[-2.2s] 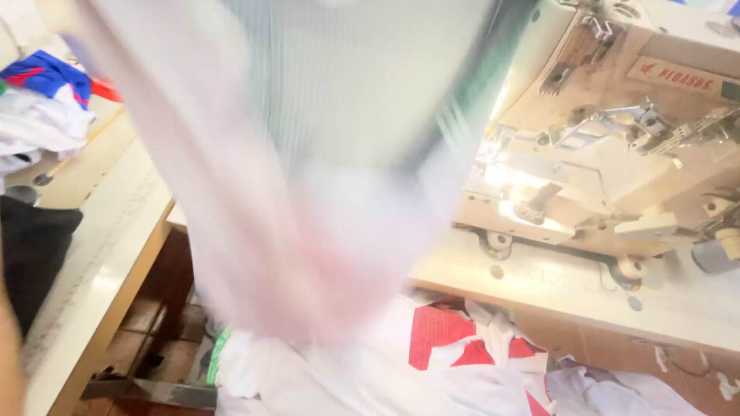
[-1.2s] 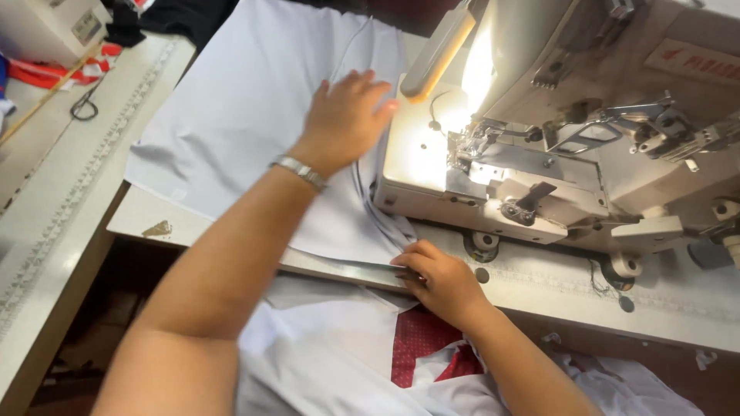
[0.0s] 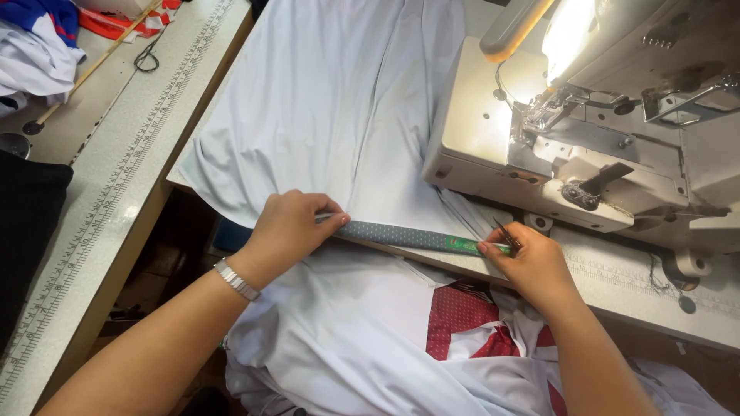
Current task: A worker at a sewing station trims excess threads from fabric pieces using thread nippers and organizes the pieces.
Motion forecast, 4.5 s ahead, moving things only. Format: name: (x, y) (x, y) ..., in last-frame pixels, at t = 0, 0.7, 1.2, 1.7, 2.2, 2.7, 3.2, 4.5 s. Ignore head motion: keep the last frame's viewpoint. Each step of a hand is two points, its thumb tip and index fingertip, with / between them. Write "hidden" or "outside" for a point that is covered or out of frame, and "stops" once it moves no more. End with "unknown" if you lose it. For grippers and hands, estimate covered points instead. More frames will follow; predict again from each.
white and gray jersey with red collar and green hem: (335, 127) (339, 129) (338, 134) (387, 138) (435, 144) (433, 142) (436, 140) (391, 120)
thread nippers: (506, 237) (432, 282) (439, 291) (513, 266) (556, 224) (556, 233) (562, 235) (465, 177)
left hand: (348, 218)/(341, 213) (337, 229)/(341, 236) (335, 232)/(339, 239) (464, 112)/(459, 116) (523, 87)/(512, 78) (527, 104)/(504, 82) (527, 78)/(512, 62) (288, 216)/(306, 216)
right hand: (485, 250)/(492, 244) (435, 263)/(432, 255) (451, 261)/(439, 253) (477, 268)/(482, 273) (521, 212)/(526, 226) (519, 219)/(530, 232) (522, 219)/(527, 222) (442, 181)/(430, 169)

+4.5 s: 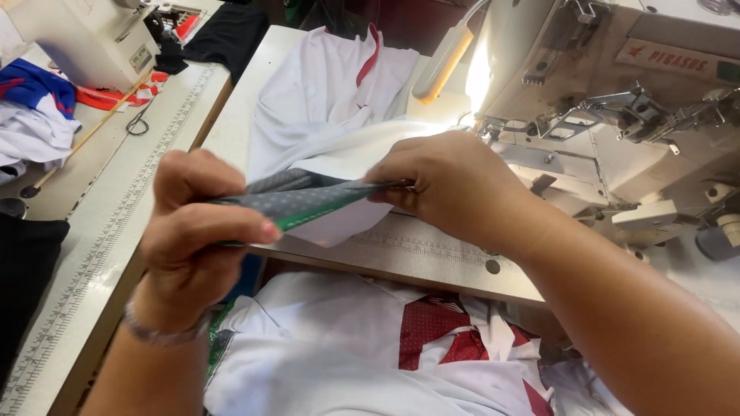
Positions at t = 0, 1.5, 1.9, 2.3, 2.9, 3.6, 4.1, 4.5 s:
white and gray jersey with red collar and green hem: (330, 144) (383, 178) (381, 165) (378, 148) (360, 128) (359, 129) (430, 127) (390, 160)
thread nippers: (399, 185) (464, 377) (473, 323) (480, 271) (480, 181) (457, 150) (646, 77) (526, 372)
left hand: (252, 217)/(266, 216) (400, 301)/(399, 311) (407, 248)/(412, 264) (416, 209)/(420, 223) (266, 126)/(275, 111) (360, 166)/(321, 95) (411, 110)/(472, 70) (425, 276)/(430, 286)
right hand: (382, 190)/(371, 181) (456, 346)/(444, 338) (478, 297)/(455, 288) (473, 253)/(461, 247) (451, 184)/(451, 173) (426, 150)/(421, 142) (552, 74)/(562, 68) (498, 323)/(477, 303)

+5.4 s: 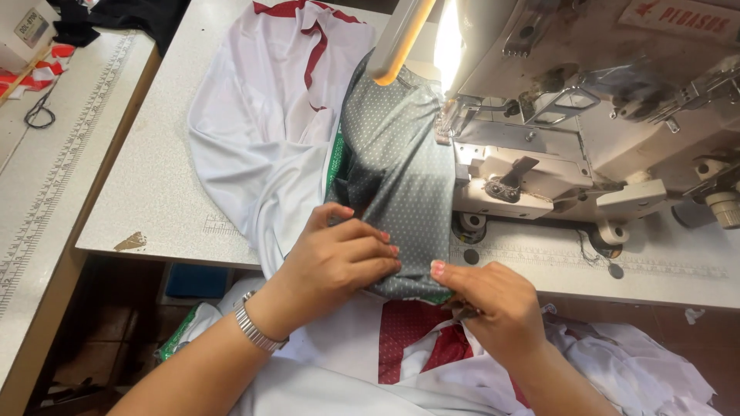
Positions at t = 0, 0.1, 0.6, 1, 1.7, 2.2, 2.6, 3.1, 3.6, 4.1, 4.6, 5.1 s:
white and gray jersey with red collar and green hem: (330, 150) (330, 144) (320, 127) (304, 127) (302, 138) (269, 108) (329, 110) (338, 160) (336, 137) (331, 122) (316, 127) (300, 107)
thread nippers: (460, 306) (460, 292) (465, 220) (424, 157) (421, 135) (540, 77) (575, 180) (460, 373) (463, 292) (475, 201) (446, 158) (465, 177)
left hand: (391, 255)/(395, 266) (393, 241)/(398, 253) (355, 223)/(383, 169) (224, 173)/(209, 162) (329, 235)/(268, 129) (407, 177)/(404, 90) (354, 177)/(411, 151) (378, 314)/(388, 324) (394, 241)/(396, 255) (347, 214)/(356, 182) (250, 174)/(250, 181) (395, 186)/(389, 124)
right hand: (454, 285)/(438, 274) (459, 273)/(442, 261) (461, 208)/(443, 197) (409, 165)/(404, 159) (379, 147)/(372, 133) (482, 97)/(493, 86) (504, 170)/(508, 172) (435, 360)/(433, 331) (454, 270)/(439, 262) (448, 193)/(443, 190) (432, 169)/(416, 162) (412, 184)/(414, 164)

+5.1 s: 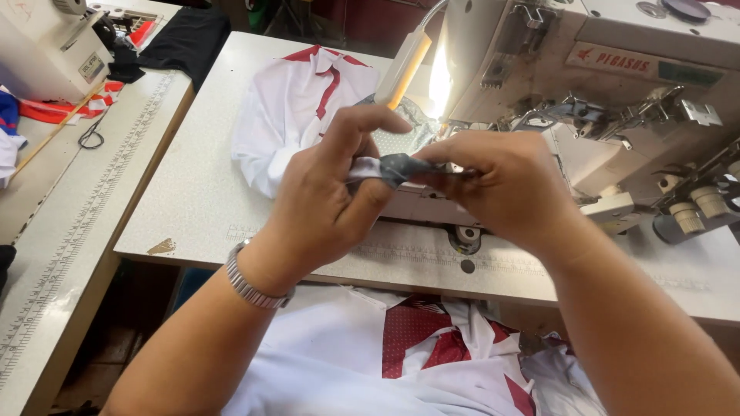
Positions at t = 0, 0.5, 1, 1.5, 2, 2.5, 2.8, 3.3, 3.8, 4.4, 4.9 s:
white and gray jersey with red collar and green hem: (330, 116) (352, 121) (359, 178) (353, 147) (349, 146) (334, 139) (336, 134) (344, 142) (338, 173) (340, 158) (336, 148)
thread nippers: (453, 171) (534, 157) (451, 355) (456, 264) (456, 204) (429, 163) (423, 177) (498, 153) (426, 369) (437, 294) (433, 207)
left hand: (400, 172)/(395, 127) (399, 173)/(422, 151) (388, 291)/(401, 300) (405, 222)/(412, 231) (349, 267)/(342, 251) (291, 177)/(278, 152) (381, 207)/(359, 163) (322, 158)/(313, 80) (418, 174)/(420, 155) (419, 143)/(414, 136) (332, 209)/(339, 181)
right hand: (413, 178)/(414, 161) (481, 154)/(491, 152) (445, 328)/(430, 317) (443, 251)/(438, 244) (436, 193)/(437, 195) (412, 172)/(406, 160) (395, 183)/(391, 177) (441, 163)/(464, 164) (416, 340)/(415, 335) (432, 273)/(430, 276) (407, 230)/(413, 213)

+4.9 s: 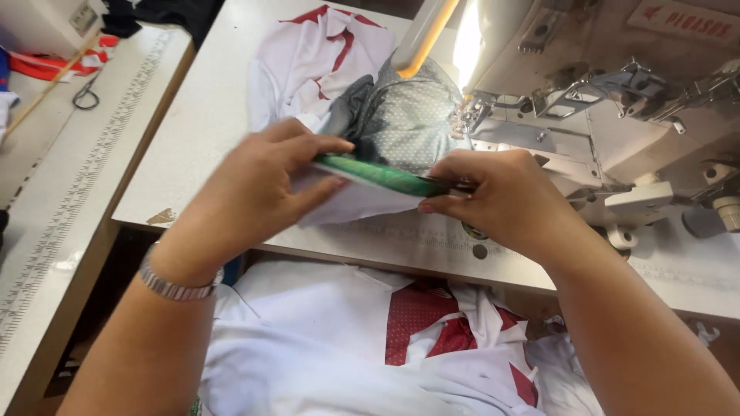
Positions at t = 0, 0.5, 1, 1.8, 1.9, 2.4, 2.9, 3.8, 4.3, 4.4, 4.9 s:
white and gray jersey with red collar and green hem: (353, 116) (352, 90) (379, 97) (369, 142) (367, 143) (369, 135) (385, 134) (311, 121) (391, 100) (393, 106) (381, 78)
thread nippers: (457, 187) (501, 137) (564, 197) (458, 322) (459, 320) (456, 283) (468, 230) (410, 163) (635, 48) (650, 39) (643, 179)
left hand: (347, 186)/(355, 154) (429, 168)/(411, 111) (419, 189)/(442, 166) (438, 117)/(453, 100) (438, 116)/(453, 98) (435, 96)/(449, 78) (422, 63)/(414, 44) (158, 201)/(157, 240) (412, 92)/(410, 80) (415, 69)/(444, 42) (405, 107)/(435, 130)
right hand: (426, 212)/(434, 193) (450, 139)/(449, 133) (514, 174)/(508, 166) (467, 296)/(440, 282) (462, 289)/(442, 281) (464, 259)/(443, 248) (468, 214)/(450, 202) (384, 183)/(385, 168) (553, 67)/(547, 47) (567, 56)/(563, 36) (555, 161)/(552, 144)

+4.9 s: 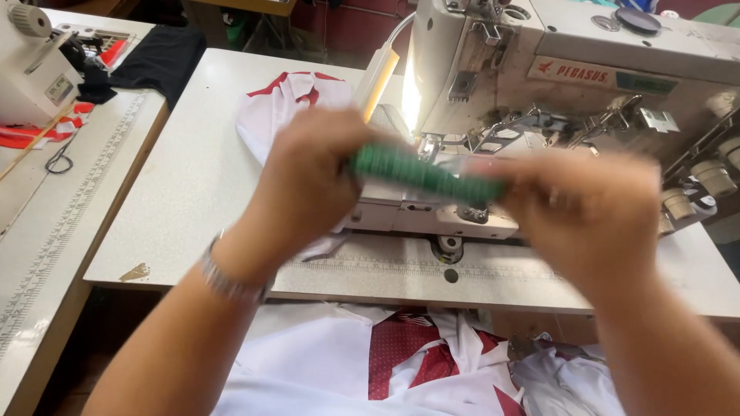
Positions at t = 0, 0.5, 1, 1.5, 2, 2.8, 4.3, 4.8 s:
white and gray jersey with red collar and green hem: (335, 133) (336, 200) (331, 178) (332, 156) (310, 177) (294, 189) (337, 220) (333, 193)
thread nippers: (555, 199) (484, 276) (439, 324) (436, 248) (430, 195) (369, 205) (437, 414) (436, 335)
left hand: (360, 154)/(386, 171) (366, 326)/(370, 334) (370, 265)/(375, 277) (374, 217)/(376, 220) (223, 257)/(201, 243) (200, 206)/(154, 272) (361, 343)/(374, 349) (368, 273)/(378, 283)
right hand: (489, 189)/(481, 176) (428, 384)/(409, 350) (434, 303)/(415, 291) (421, 237)/(416, 233) (418, 207)/(410, 194) (345, 222)/(343, 212) outside/(406, 372) (425, 313)/(410, 303)

